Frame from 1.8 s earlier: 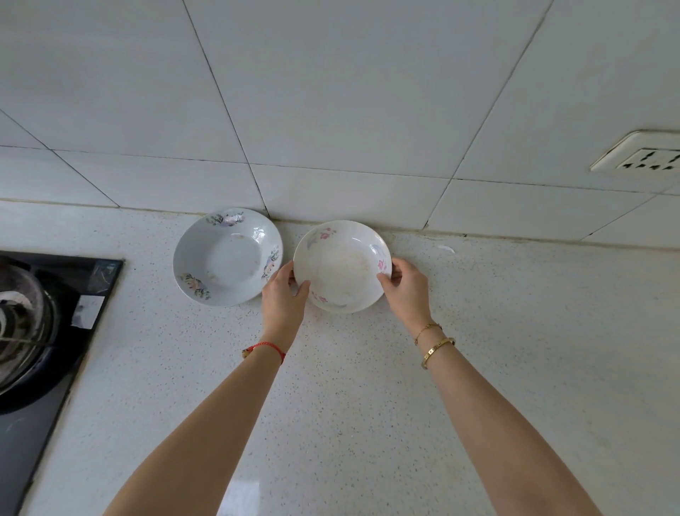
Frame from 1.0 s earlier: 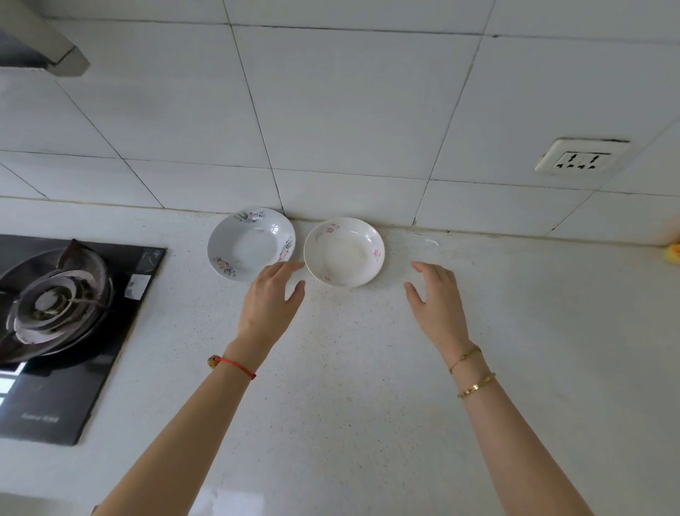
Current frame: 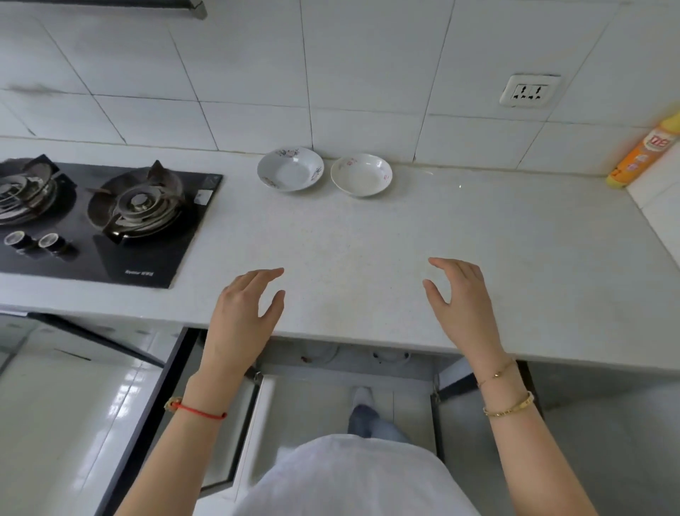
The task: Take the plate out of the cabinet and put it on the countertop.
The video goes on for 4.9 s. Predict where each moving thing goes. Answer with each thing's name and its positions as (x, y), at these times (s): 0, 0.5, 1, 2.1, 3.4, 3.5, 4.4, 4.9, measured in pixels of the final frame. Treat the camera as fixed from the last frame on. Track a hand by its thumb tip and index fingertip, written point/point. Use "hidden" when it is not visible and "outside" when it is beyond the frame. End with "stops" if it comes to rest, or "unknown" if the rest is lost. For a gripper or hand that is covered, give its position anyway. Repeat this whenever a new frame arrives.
left hand: (280, 295)/(281, 272) (194, 515)/(201, 473) outside (354, 404)/(352, 386) (367, 363)/(363, 353) (369, 360)/(364, 350) (371, 353)/(370, 348) (369, 362)/(370, 357)
right hand: (429, 283)/(432, 261) (411, 512)/(417, 472) outside (458, 409)/(460, 392) (407, 364)/(411, 358) (406, 361)/(412, 355) (403, 356)/(406, 351) (402, 365)/(403, 360)

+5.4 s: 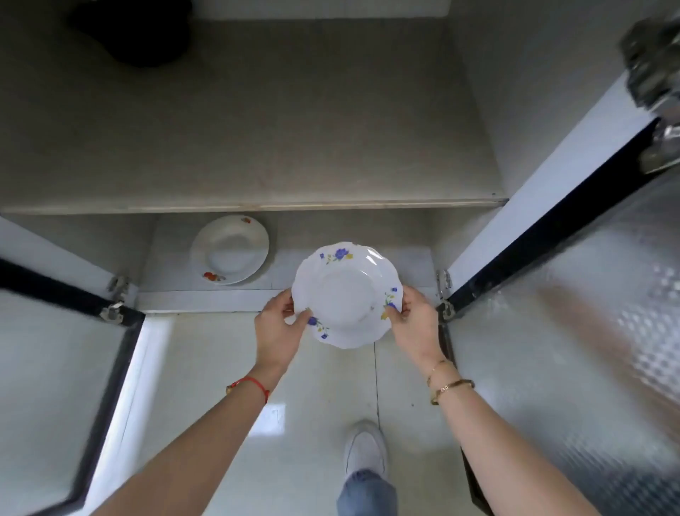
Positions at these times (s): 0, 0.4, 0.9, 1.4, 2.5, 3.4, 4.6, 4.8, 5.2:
scalloped plate with blue flowers: (347, 295) (341, 436) hidden hidden outside outside stops
left hand: (307, 316)/(306, 299) outside/(181, 425) unknown
right hand: (390, 311)/(388, 294) (475, 472)/(473, 409) unknown

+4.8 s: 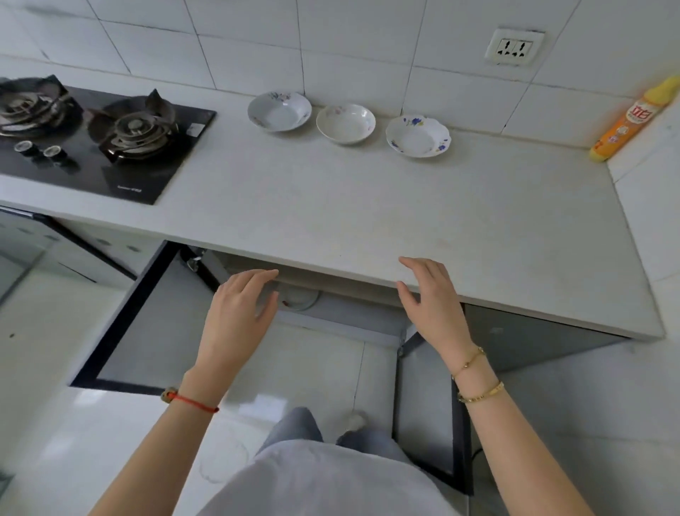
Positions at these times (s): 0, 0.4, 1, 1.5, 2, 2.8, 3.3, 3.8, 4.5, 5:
white plate with red-orange flowers: (299, 297) (299, 297) (299, 297) (299, 297) (299, 297) (294, 291) (293, 294) (287, 304) (257, 328) (229, 331)
left hand: (271, 297)/(273, 275) (158, 361)/(164, 336) (159, 348)/(165, 328) (225, 311)/(227, 299) (261, 300)/(260, 293) (275, 295)/(272, 290) (275, 299)/(275, 294) (269, 311)/(269, 304) (232, 341)/(229, 331) (192, 351)/(186, 336)
right hand: (401, 283)/(402, 260) (316, 348)/(322, 324) (284, 350)/(293, 332) (297, 319)/(303, 311) (308, 307)/(314, 302) (310, 297)/(314, 296) (309, 300)/(312, 299) (303, 312)/(305, 309) (283, 336)/(285, 333) (265, 340)/(269, 331)

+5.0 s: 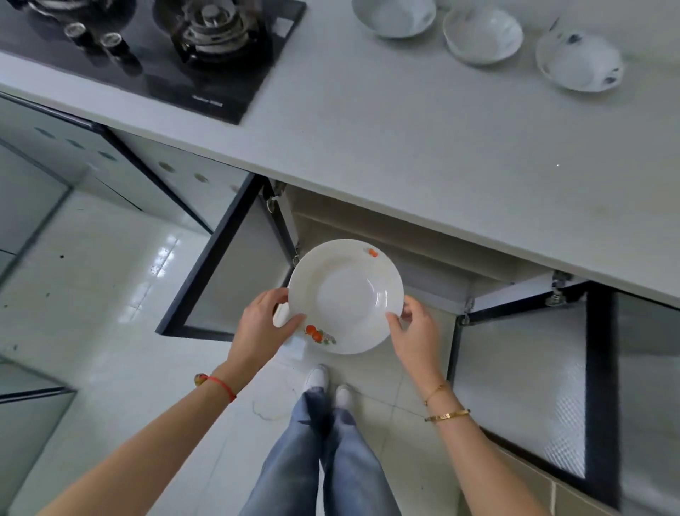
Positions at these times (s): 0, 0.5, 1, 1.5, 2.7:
white plate with red-orange flowers: (346, 296) (393, 261) (504, 159) (664, 99) outside
left hand: (305, 315)/(294, 296) (336, 276)/(335, 250) (444, 162)/(446, 140) (607, 93)/(606, 77) (657, 96)/(649, 88)
right hand: (389, 312)/(392, 302) (444, 291)/(447, 281) (546, 199)/(547, 197) outside outside

